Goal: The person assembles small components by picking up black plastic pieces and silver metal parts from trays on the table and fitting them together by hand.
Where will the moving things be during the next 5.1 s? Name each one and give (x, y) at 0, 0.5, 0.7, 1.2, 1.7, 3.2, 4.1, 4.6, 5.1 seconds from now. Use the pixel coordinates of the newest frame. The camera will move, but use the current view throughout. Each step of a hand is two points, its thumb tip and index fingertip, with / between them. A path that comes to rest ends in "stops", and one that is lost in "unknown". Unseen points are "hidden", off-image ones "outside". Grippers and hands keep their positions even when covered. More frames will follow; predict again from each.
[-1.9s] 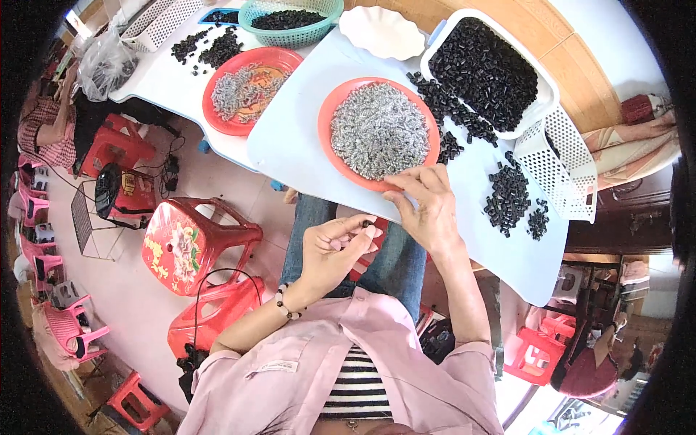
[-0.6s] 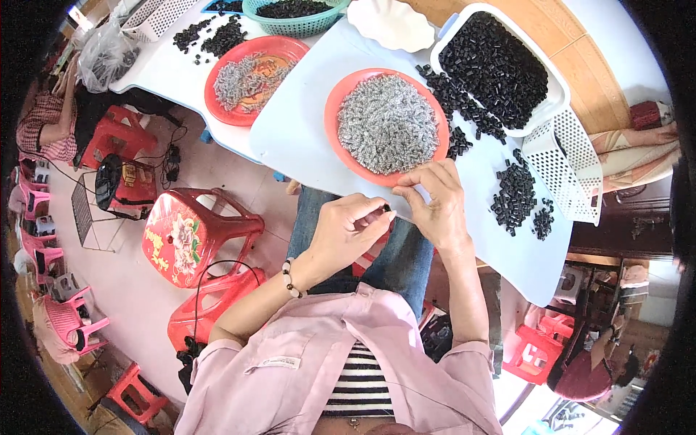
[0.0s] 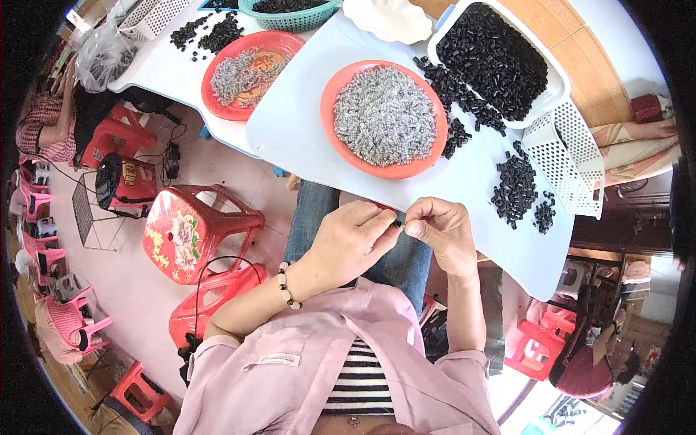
black plastic cylindrical housing: (397, 223) (399, 234) (404, 235) hidden hidden (402, 235) (420, 248) (418, 258) (417, 256)
small black plastic insert: hidden hidden hidden hidden hidden (450, 122) (430, 250) (423, 257) (423, 256)
left hand: (392, 231)/(393, 218) (396, 245)/(394, 233) (400, 246)/(398, 234) (408, 252)/(409, 237) (415, 250)/(419, 234) (400, 246)/(402, 231) (413, 255)/(420, 239) (403, 260)/(421, 248) (404, 261)/(419, 248)
right hand: (406, 225)/(410, 224) (399, 235)/(404, 229) (413, 234)/(412, 228) (413, 242)/(418, 240) (420, 237)/(419, 237) (460, 131)/(457, 123) (432, 257)/(435, 246) (425, 265)/(430, 255) (423, 263)/(427, 253)

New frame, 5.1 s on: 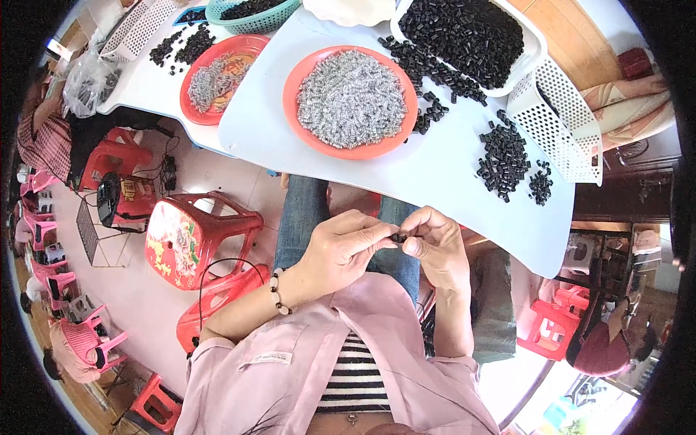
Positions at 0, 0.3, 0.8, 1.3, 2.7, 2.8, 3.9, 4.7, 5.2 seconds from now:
black plastic cylindrical housing: (395, 237) (394, 238) (395, 241) (392, 251) (389, 246) (389, 246) (389, 245) (391, 252) (392, 253)
small black plastic insert: (402, 237) (405, 242) (400, 243) (395, 250) (394, 249) (394, 249) (404, 244) (399, 253) (396, 255)
left hand: (383, 244)/(395, 228) (384, 244)/(392, 228) (375, 244)/(397, 231) (369, 264)/(391, 239) (388, 253)/(392, 243) (388, 253)/(392, 242) (383, 253)/(390, 237) (384, 257)/(393, 242) (383, 259)/(391, 245)
right hand: (402, 244)/(407, 234) (410, 248)/(415, 240) (401, 247)/(409, 243) (395, 255)/(402, 249) (392, 261)/(398, 245) (392, 260)/(399, 244) (403, 250)/(407, 239) (406, 258)/(405, 252) (399, 260)/(402, 256)

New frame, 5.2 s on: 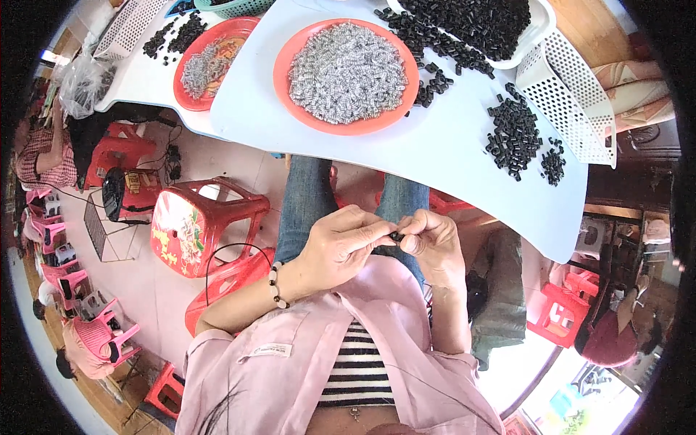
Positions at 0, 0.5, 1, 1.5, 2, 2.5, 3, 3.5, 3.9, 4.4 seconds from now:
black plastic cylindrical housing: (394, 235) (390, 233) (388, 234) (389, 249) (394, 232) (395, 231) (395, 232) (392, 232) (393, 232) (395, 241)
left hand: (385, 242)/(393, 227) (378, 240)/(390, 225) (369, 240)/(387, 223) (365, 260)/(385, 239) (370, 247)/(392, 224) (370, 235)/(397, 220) (379, 246)/(396, 219) (385, 243)/(390, 227) (385, 244)/(389, 224) (380, 249)/(395, 229)
right hand: (401, 243)/(405, 238) (406, 241)/(410, 238) (391, 242)/(400, 239) (391, 253)/(401, 250) (404, 237)/(395, 225) (411, 229)/(377, 223) (412, 233)/(377, 223) (406, 231)/(377, 222) (409, 230)/(377, 223) (407, 235)/(404, 228)

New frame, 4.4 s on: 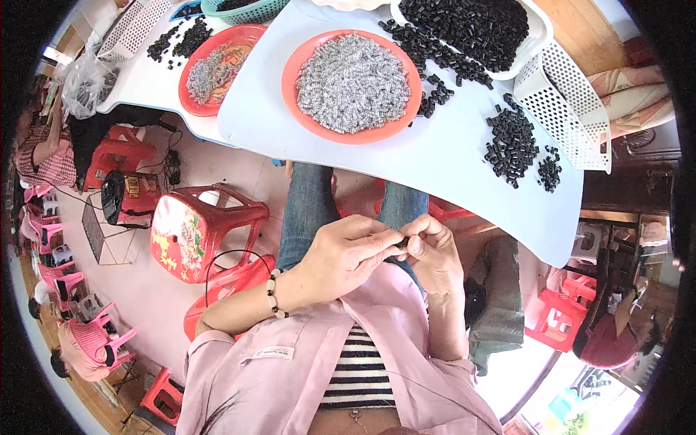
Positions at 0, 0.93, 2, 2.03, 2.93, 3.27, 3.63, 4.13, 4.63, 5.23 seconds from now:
black plastic cylindrical housing: (400, 245) (402, 182) (403, 165) (403, 164) (403, 166) (387, 155) (385, 151) (382, 150) (382, 148) hidden
left hand: (386, 253)/(400, 232) (401, 191)/(403, 179) (401, 172)/(404, 163) (401, 172)/(404, 163) (401, 176)/(403, 163) (384, 165)/(386, 149) (383, 162)/(385, 147) (382, 159)/(382, 142) (380, 157)/(383, 140) (376, 156)/(382, 137)
right hand: (412, 238)/(408, 232) (434, 147)/(434, 137) (454, 106)/(435, 75) (455, 107)/(438, 77) (461, 102)/(459, 95) (444, 95)/(447, 89) (441, 94)/(443, 89) (463, 81)/(465, 83) (423, 124)/(426, 122) (425, 157)/(428, 157)

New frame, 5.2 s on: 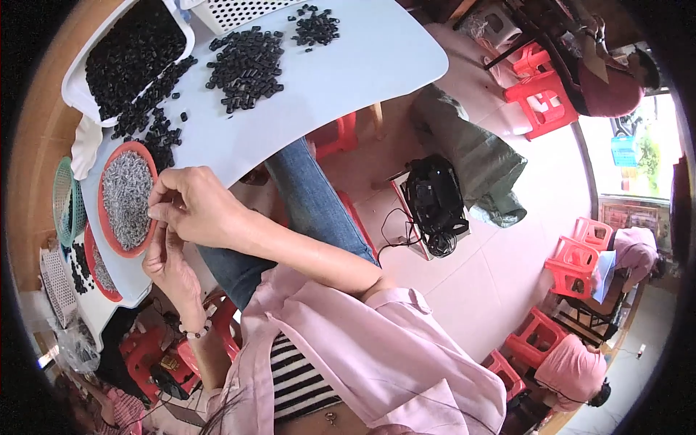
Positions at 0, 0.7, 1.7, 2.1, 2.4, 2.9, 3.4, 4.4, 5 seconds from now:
left hand: (169, 227)/(163, 210) (163, 191)/(169, 178) (177, 164)/(186, 154) (176, 167)/(183, 157) (174, 175)/(181, 164) (169, 203)/(168, 187) (156, 238)/(149, 223) (156, 295)/(146, 282) (153, 305)/(146, 296)
right hand: (159, 210)/(163, 205) (182, 180)/(184, 176) (205, 154)/(208, 151) (202, 159)/(204, 154) (199, 167)/(200, 161) (185, 189)/(186, 185) (168, 236)/(166, 230) (174, 277)/(172, 271) (177, 284)/(171, 279)

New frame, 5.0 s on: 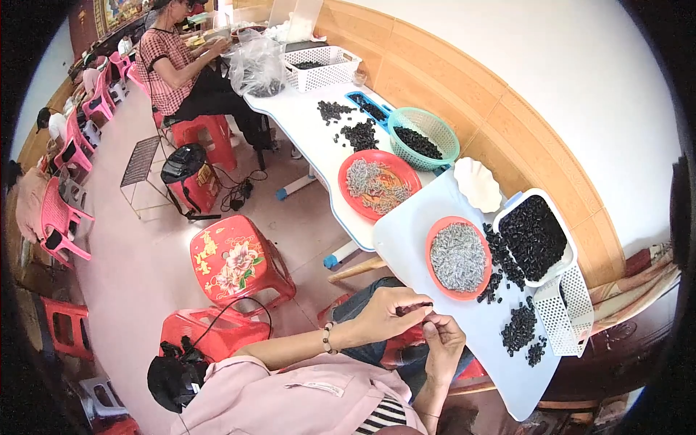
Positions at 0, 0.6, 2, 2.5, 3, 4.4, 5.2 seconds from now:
black plastic cylindrical housing: (430, 304) (426, 304) (430, 322) (432, 327) (433, 328) (433, 335) (437, 338)
small black plastic insert: hidden hidden (433, 325) (433, 329) (433, 330) (434, 338) (439, 340)
left hand: (426, 310)/(430, 302) (425, 311)/(431, 300) (424, 326)/(434, 315) (420, 326)/(436, 320) (423, 327)/(438, 321) (417, 334)/(438, 325) (417, 340)/(445, 325)
right hand: (426, 324)/(430, 319) (430, 325)/(433, 324) (434, 326)/(436, 323) (432, 331)/(435, 330) (433, 331)/(438, 331) (429, 340)/(438, 340) (436, 340)/(443, 341)

